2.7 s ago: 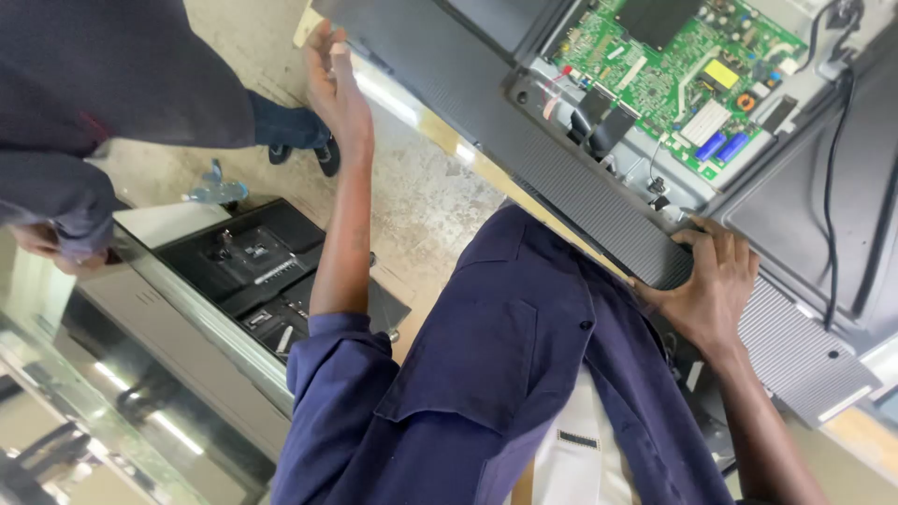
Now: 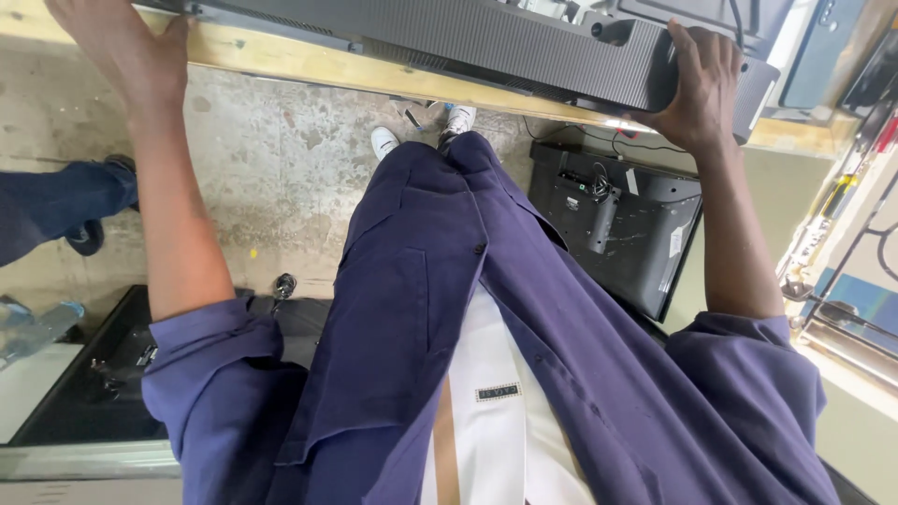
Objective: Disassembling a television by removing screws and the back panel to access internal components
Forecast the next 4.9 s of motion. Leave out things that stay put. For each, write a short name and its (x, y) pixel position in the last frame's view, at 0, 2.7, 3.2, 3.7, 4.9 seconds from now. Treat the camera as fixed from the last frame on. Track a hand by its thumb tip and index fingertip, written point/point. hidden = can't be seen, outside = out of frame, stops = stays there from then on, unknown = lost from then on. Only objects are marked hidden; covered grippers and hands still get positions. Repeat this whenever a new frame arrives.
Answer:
long black ribbed TV back cover: (470, 35) hidden hidden outside outside

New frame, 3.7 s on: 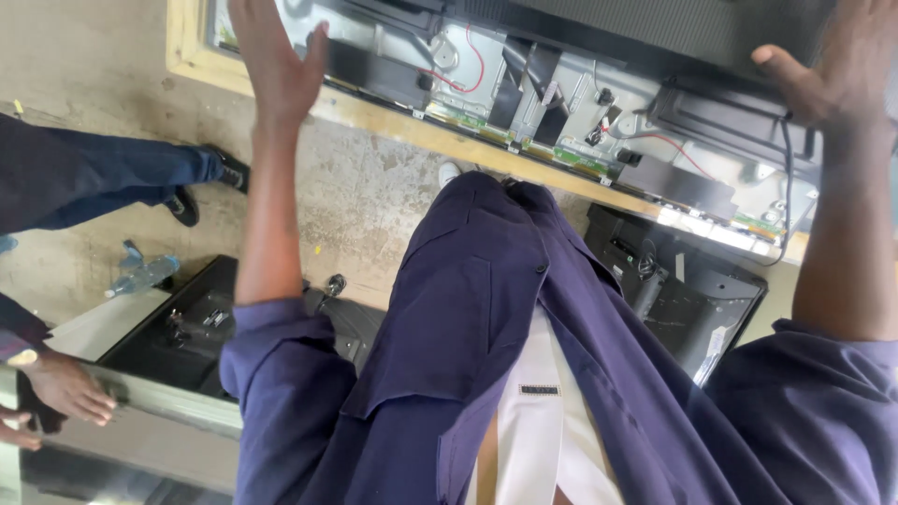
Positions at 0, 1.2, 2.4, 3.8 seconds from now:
long black ribbed TV back cover: (582, 20) (582, 20) (562, 4) outside
narrow black sensor bracket with cables: hidden outside (410, 132) (392, 184)

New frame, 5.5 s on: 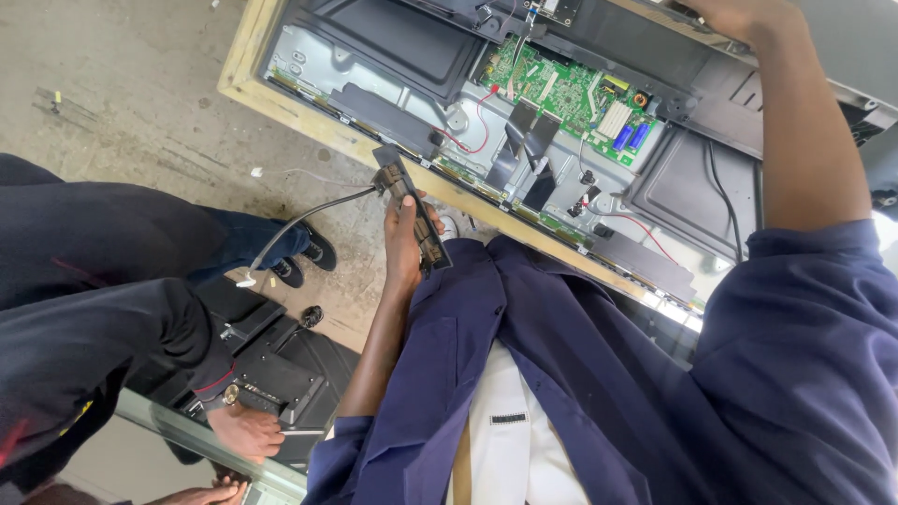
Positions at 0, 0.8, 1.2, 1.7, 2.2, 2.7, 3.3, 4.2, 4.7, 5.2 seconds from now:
long black ribbed TV back cover: hidden (622, 54) (636, 88) stops
narrow black sensor bracket with cables: (413, 208) (420, 210) (432, 205) (470, 228) (475, 236) (478, 248) (490, 242) (425, 170) (430, 167) (433, 178)
left hand: (407, 198)/(424, 196) (419, 199)/(433, 195) (435, 199)/(444, 191) (483, 223)/(490, 213) (475, 233)/(499, 237) (476, 246)/(502, 239) (491, 238)/(505, 243) (421, 163)/(452, 144) (423, 166)/(458, 146) (429, 173)/(458, 155)

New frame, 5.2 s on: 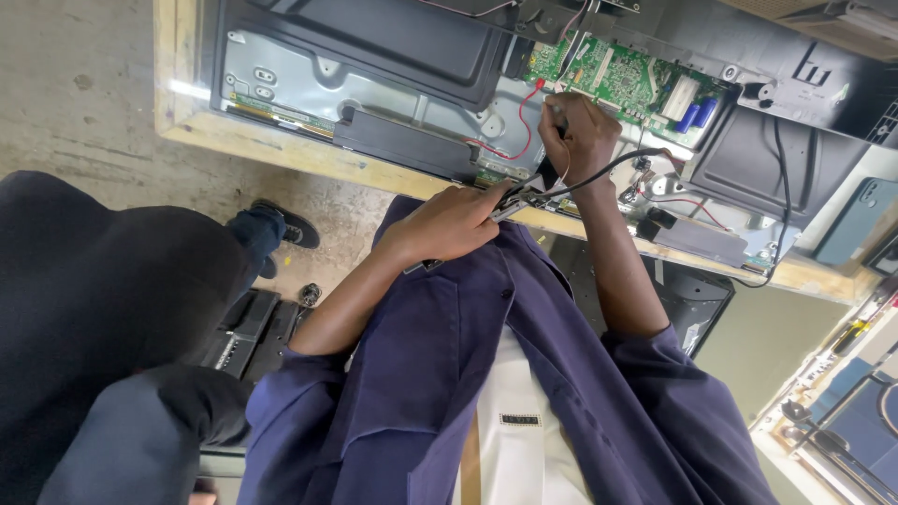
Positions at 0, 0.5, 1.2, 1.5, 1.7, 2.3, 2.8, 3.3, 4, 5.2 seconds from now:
narrow black sensor bracket with cables: (491, 217) (491, 214) (495, 213) (495, 212) (495, 213) (494, 211) (492, 212) (487, 214) (478, 220) (436, 237)
left hand: (491, 217)/(511, 180) (488, 215)/(507, 182) (490, 218)/(509, 186) (489, 217)/(509, 184) (490, 216)/(509, 183) (491, 217)/(509, 177) (489, 217)/(508, 181) (489, 217)/(502, 184) (486, 222)/(496, 187) (452, 226)/(471, 179)
right hand: (549, 103)/(548, 104) (546, 97)/(548, 115) (549, 99)/(545, 113) (548, 94)/(547, 110) (550, 94)/(547, 106) (543, 88)/(542, 84) (541, 88)/(541, 87) (676, 186)/(716, 133) (645, 96)/(644, 91) (577, 70)/(582, 74)

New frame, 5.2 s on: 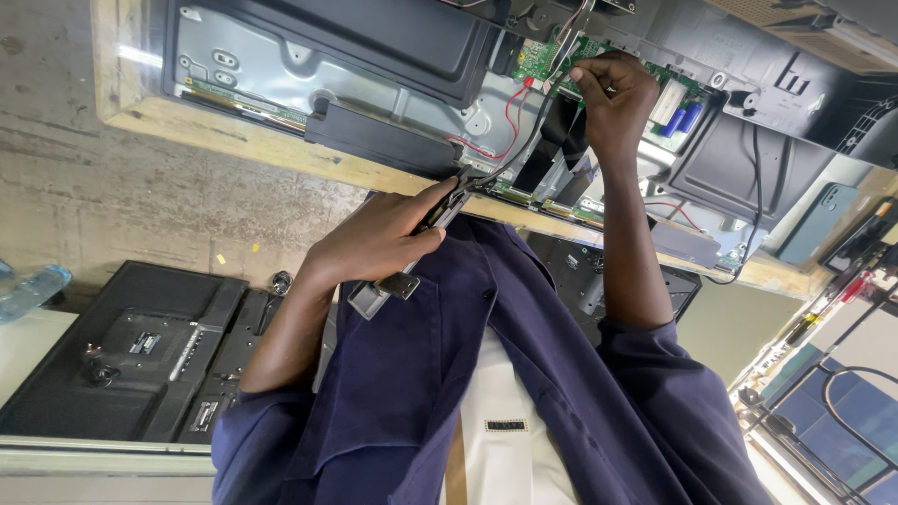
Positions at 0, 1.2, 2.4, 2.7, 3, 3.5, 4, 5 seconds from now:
narrow black sensor bracket with cables: (421, 241) (425, 246) (513, 259) (529, 257) (526, 264) (560, 247) (529, 220) (538, 227)
left hand: (438, 231)/(459, 180) (442, 237)/(465, 186) (511, 243)/(531, 223) (545, 250)/(554, 221) (543, 246)/(549, 220) (514, 212)/(521, 201) (489, 205)/(488, 194) (506, 224)/(496, 208)
right hand: (571, 65)/(575, 70) (570, 69)/(576, 85) (554, 249)/(540, 231) (554, 236)/(535, 224) (553, 234)/(529, 240) (528, 231)/(525, 241) (546, 241)/(530, 234) (582, 241)/(554, 245)

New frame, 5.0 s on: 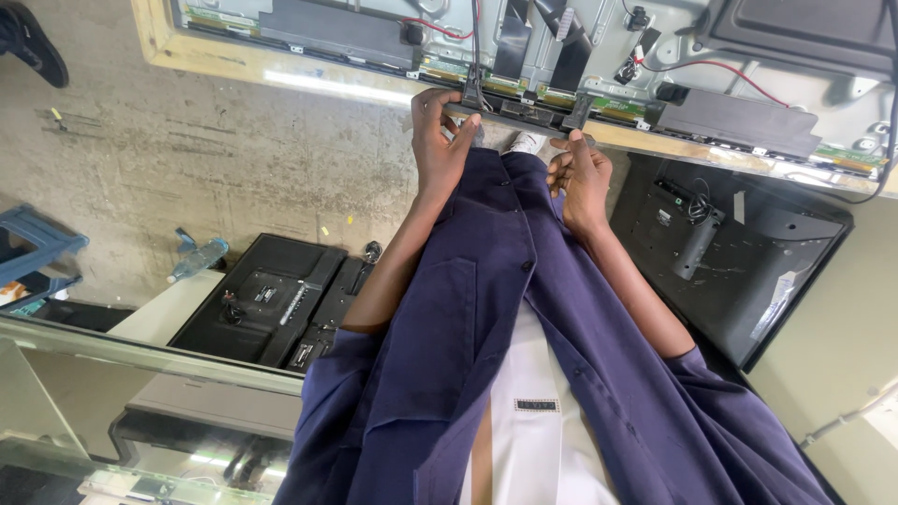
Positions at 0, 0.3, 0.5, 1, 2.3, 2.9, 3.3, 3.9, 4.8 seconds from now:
left hand: (474, 114)/(461, 98) (474, 115)/(465, 100) (474, 116)/(466, 102) (469, 110)/(462, 95) (470, 104)/(462, 94) (469, 108)/(453, 92) (471, 102)/(452, 88) stops
right hand: (578, 131)/(552, 146) (582, 128)/(553, 144) (585, 124)/(555, 142) (581, 123)/(553, 140) (577, 118)/(551, 134) (570, 118)/(547, 132) (570, 121)/(547, 130) (566, 119)/(544, 128) (565, 113)/(545, 126)

